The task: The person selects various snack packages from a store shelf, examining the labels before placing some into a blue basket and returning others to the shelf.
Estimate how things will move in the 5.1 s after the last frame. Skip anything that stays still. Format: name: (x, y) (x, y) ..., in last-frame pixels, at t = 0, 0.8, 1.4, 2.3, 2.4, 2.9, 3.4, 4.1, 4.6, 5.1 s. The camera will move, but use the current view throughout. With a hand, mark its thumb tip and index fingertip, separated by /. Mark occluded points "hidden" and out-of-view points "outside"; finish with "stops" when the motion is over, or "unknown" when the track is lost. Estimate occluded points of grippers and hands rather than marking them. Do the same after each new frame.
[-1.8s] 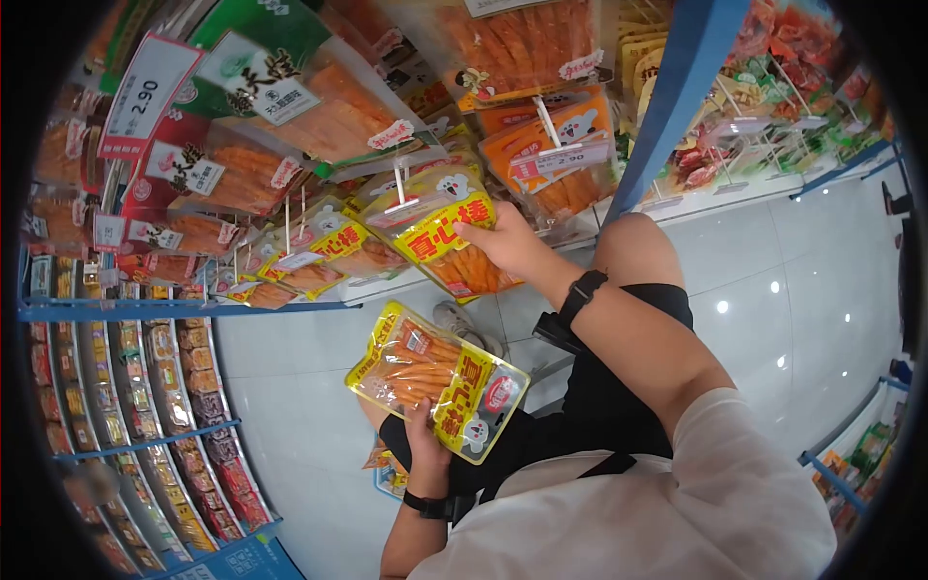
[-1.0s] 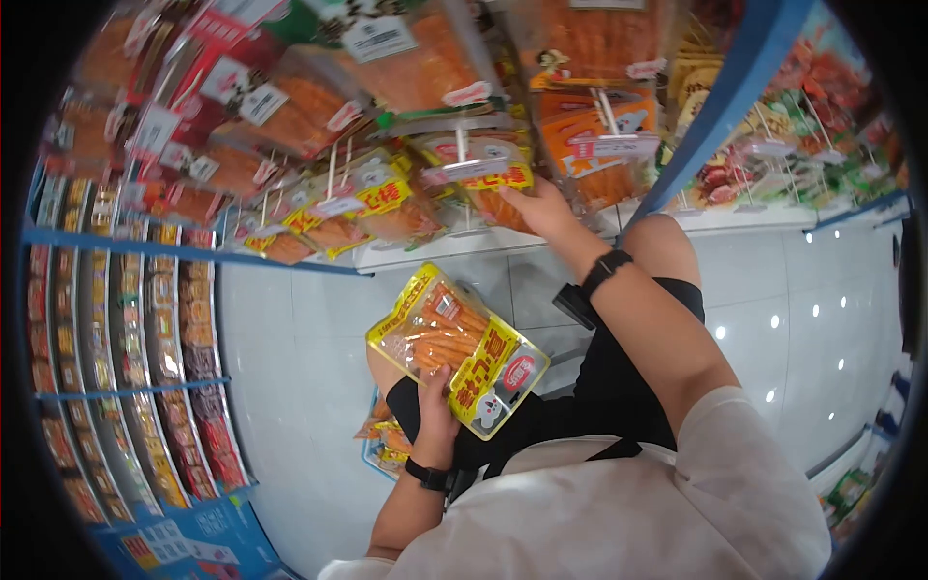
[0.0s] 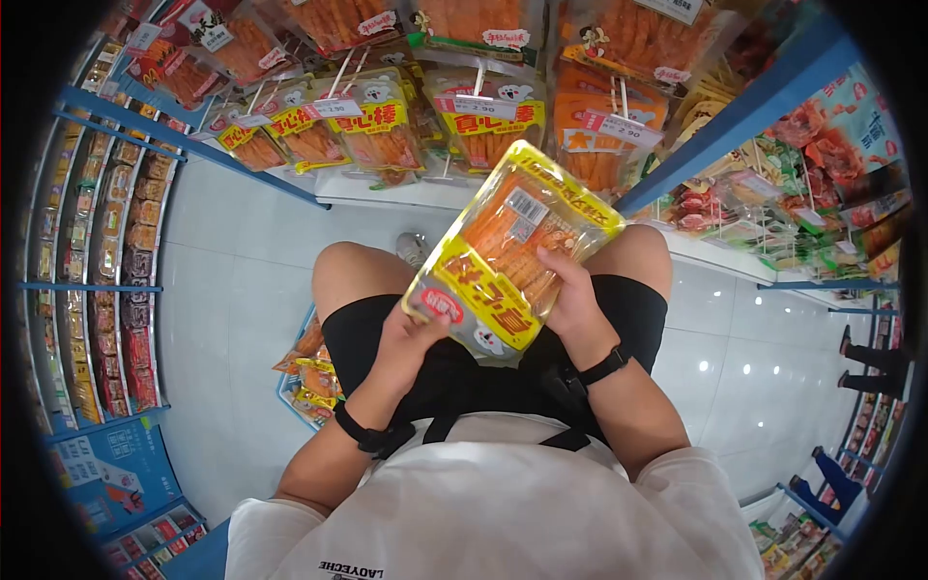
yellow spicy stick packet: (510, 249) (465, 314) (457, 315) (384, 180) (383, 174) (470, 156) (479, 142) (484, 128) (504, 110) (486, 120)
left hand: (443, 317)/(436, 290) (417, 350)/(439, 298) (425, 341)/(438, 301) (364, 199)/(365, 188) (364, 192)/(367, 181) (437, 178)/(437, 163) (451, 159)/(451, 147) (454, 153)/(430, 140) (508, 112)/(479, 103) (423, 184)/(419, 176)
right hand: (541, 249)/(526, 226) (571, 305)/(563, 266) (507, 336)/(502, 315) (607, 307)/(614, 268) (609, 305)/(615, 267) (622, 295)/(632, 267) (632, 299)/(645, 274) (639, 298)/(650, 274) (648, 302)/(659, 279) (641, 296)/(649, 274)

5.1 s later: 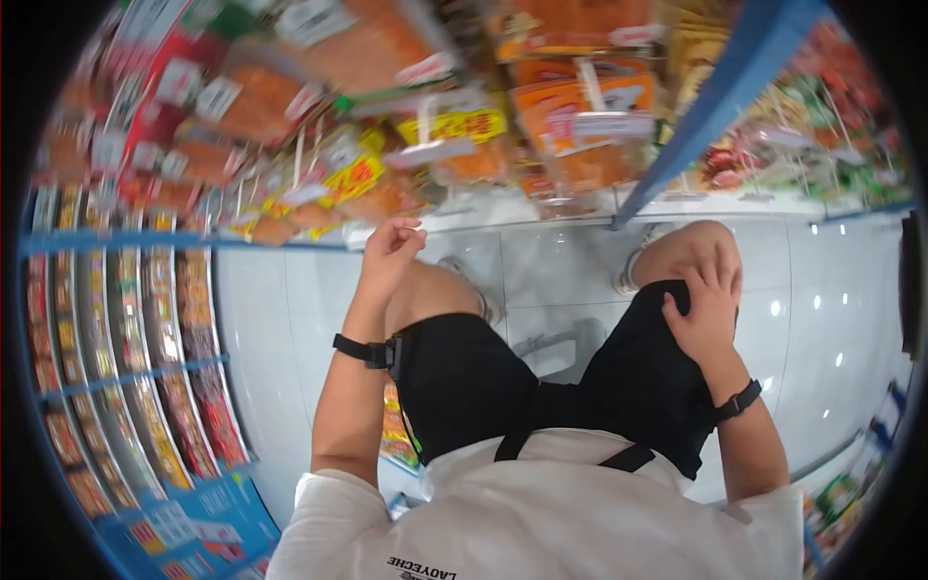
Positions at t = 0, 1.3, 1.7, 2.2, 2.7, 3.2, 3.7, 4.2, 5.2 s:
orange gluten snack packet: hidden (385, 383) (385, 383) (388, 382) (387, 380) (342, 407) (357, 477) (465, 436) (501, 360)
orange gluten snack packet: hidden hidden hidden hidden hidden (331, 411) (298, 483) (397, 392) (435, 392)
left hand: (419, 235)/(414, 226) (422, 400)/(402, 398) (397, 405)/(387, 395) (415, 409)/(396, 404) (399, 402)/(400, 403) (326, 431)/(325, 424) (325, 513)/(317, 519) (421, 466)/(392, 460) (428, 368)/(463, 341)
right hand: (675, 300)/(680, 273) (666, 304)/(661, 279) (664, 304)/(658, 279) (661, 307)/(655, 281) (670, 313)/(670, 283) (623, 327)/(626, 302) (485, 328)/(463, 332) (613, 389)/(510, 367) (541, 345)/(530, 329)

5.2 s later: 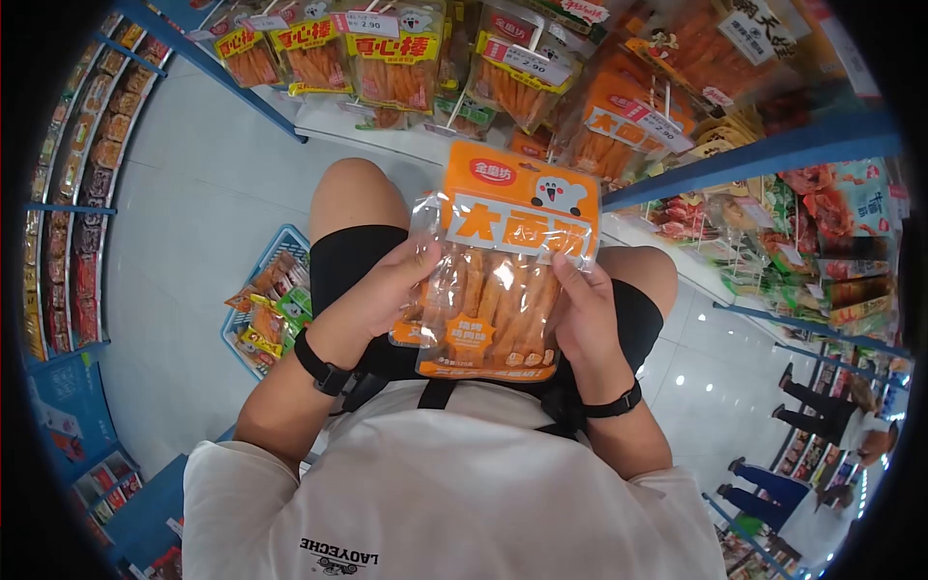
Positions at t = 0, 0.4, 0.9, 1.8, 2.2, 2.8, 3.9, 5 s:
orange gluten snack packet: (505, 264) (549, 255) (693, 331) (668, 329) (674, 332) (671, 324) (672, 322) (588, 214)
orange gluten snack packet: (418, 275) (458, 235) (428, 250) (435, 260) (438, 260) (430, 242) (468, 240) (475, 254)
left hand: (436, 241)/(464, 235) (440, 270)/(452, 238) (412, 239)/(437, 252) (423, 236)/(447, 242) (420, 241)/(436, 247) (425, 243)/(435, 261) (432, 228)/(458, 232) (455, 255)/(469, 259)
right hand: (560, 259)/(547, 243) (600, 260)/(582, 243) (651, 309)/(632, 320) (665, 308)/(622, 297) (672, 316)/(624, 302) (653, 312)/(620, 305) (670, 305)/(623, 292) (641, 207)/(640, 192)

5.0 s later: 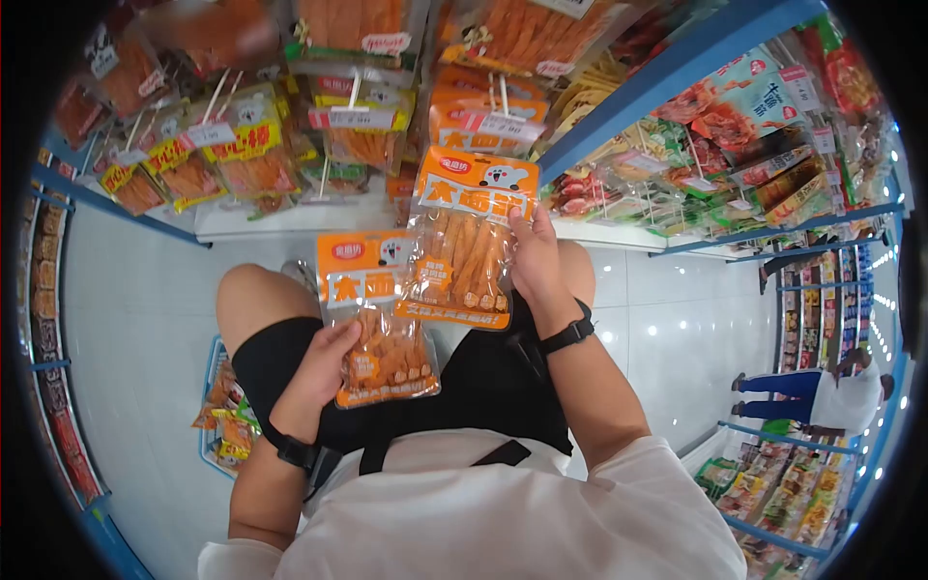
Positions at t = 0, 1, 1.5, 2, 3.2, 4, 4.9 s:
orange gluten snack packet: (467, 236) (478, 158) (497, 146) (507, 140) (479, 130) (454, 130) (454, 130)
orange gluten snack packet: (374, 316) (364, 308) (365, 306) (366, 306) (368, 306) (374, 311) (442, 229)
left hand: (355, 325)/(371, 322) (348, 317)/(356, 315) (352, 312)/(362, 314) (355, 312)/(364, 312) (357, 311)/(367, 313) (353, 330)/(370, 325) (346, 326)/(355, 312)
right hand: (514, 210)/(509, 196) (496, 160)/(488, 154) (505, 157)/(497, 145) (512, 155)/(501, 146) (509, 124)/(504, 122) (415, 272)/(409, 268) (473, 216)/(467, 207)

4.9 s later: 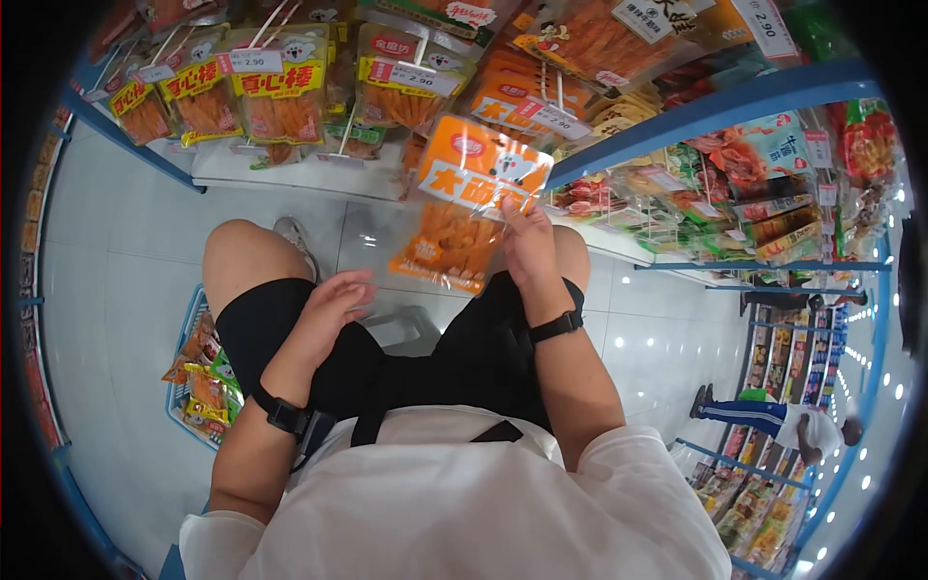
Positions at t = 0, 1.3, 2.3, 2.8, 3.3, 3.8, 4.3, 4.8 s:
orange gluten snack packet: (470, 206) (512, 143) (512, 123) stops
orange gluten snack packet: (194, 349) (194, 349) (194, 349) (194, 349) (196, 344) (200, 351) (136, 335) (343, 215)
left hand: (362, 287)/(370, 274) (370, 285)/(380, 278) (243, 287)/(256, 270) (205, 379)/(202, 376) (188, 367)/(183, 360) (183, 362)/(183, 360) (123, 337)/(116, 321) (353, 327)/(394, 308)
right hand: (509, 198)/(502, 188) (542, 146)/(539, 141) (524, 226)/(536, 204) (550, 266)/(565, 239) (547, 278)/(564, 249) (533, 285)/(553, 251) (430, 303)/(432, 264) (368, 362)/(393, 240)

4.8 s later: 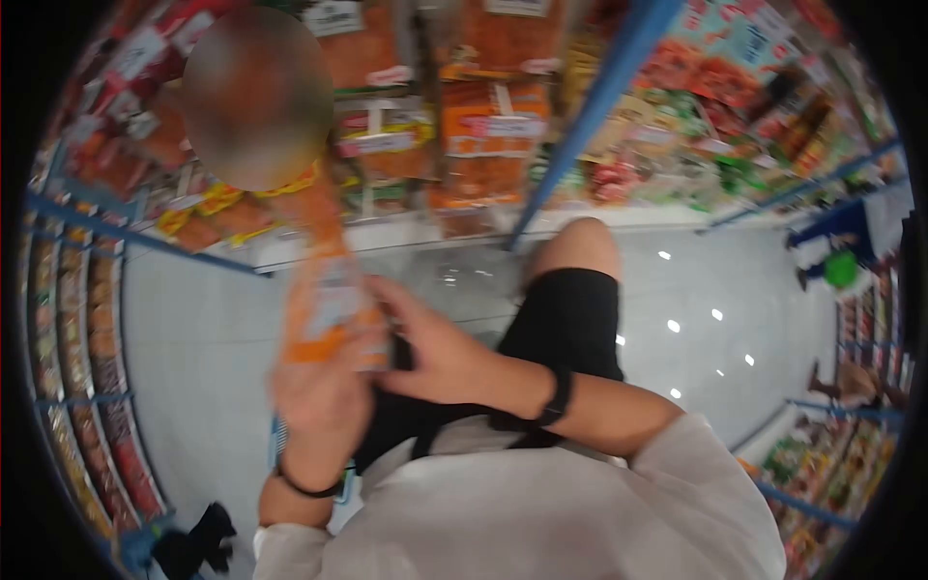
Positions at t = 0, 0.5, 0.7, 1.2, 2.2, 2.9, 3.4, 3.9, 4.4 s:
orange gluten snack packet: (328, 275) (492, 255) (484, 257) (455, 260) (447, 236) (468, 267) (435, 258) (455, 230) (455, 225)
left hand: (345, 350)/(364, 331) (423, 296)/(394, 243) (440, 328)/(433, 293) (430, 338)/(418, 306) (431, 271)/(424, 253) (458, 285)/(453, 276) (432, 277)/(422, 271) (450, 256)/(444, 248) (457, 255)/(451, 249)
right hand: (381, 378)/(374, 282) (508, 285)/(485, 256) (498, 280)/(474, 265) (470, 290)/(456, 262) (568, 277)/(573, 241) (590, 263)/(593, 240) (594, 254)/(592, 236) (583, 251)/(585, 236) (574, 250)/(577, 236)

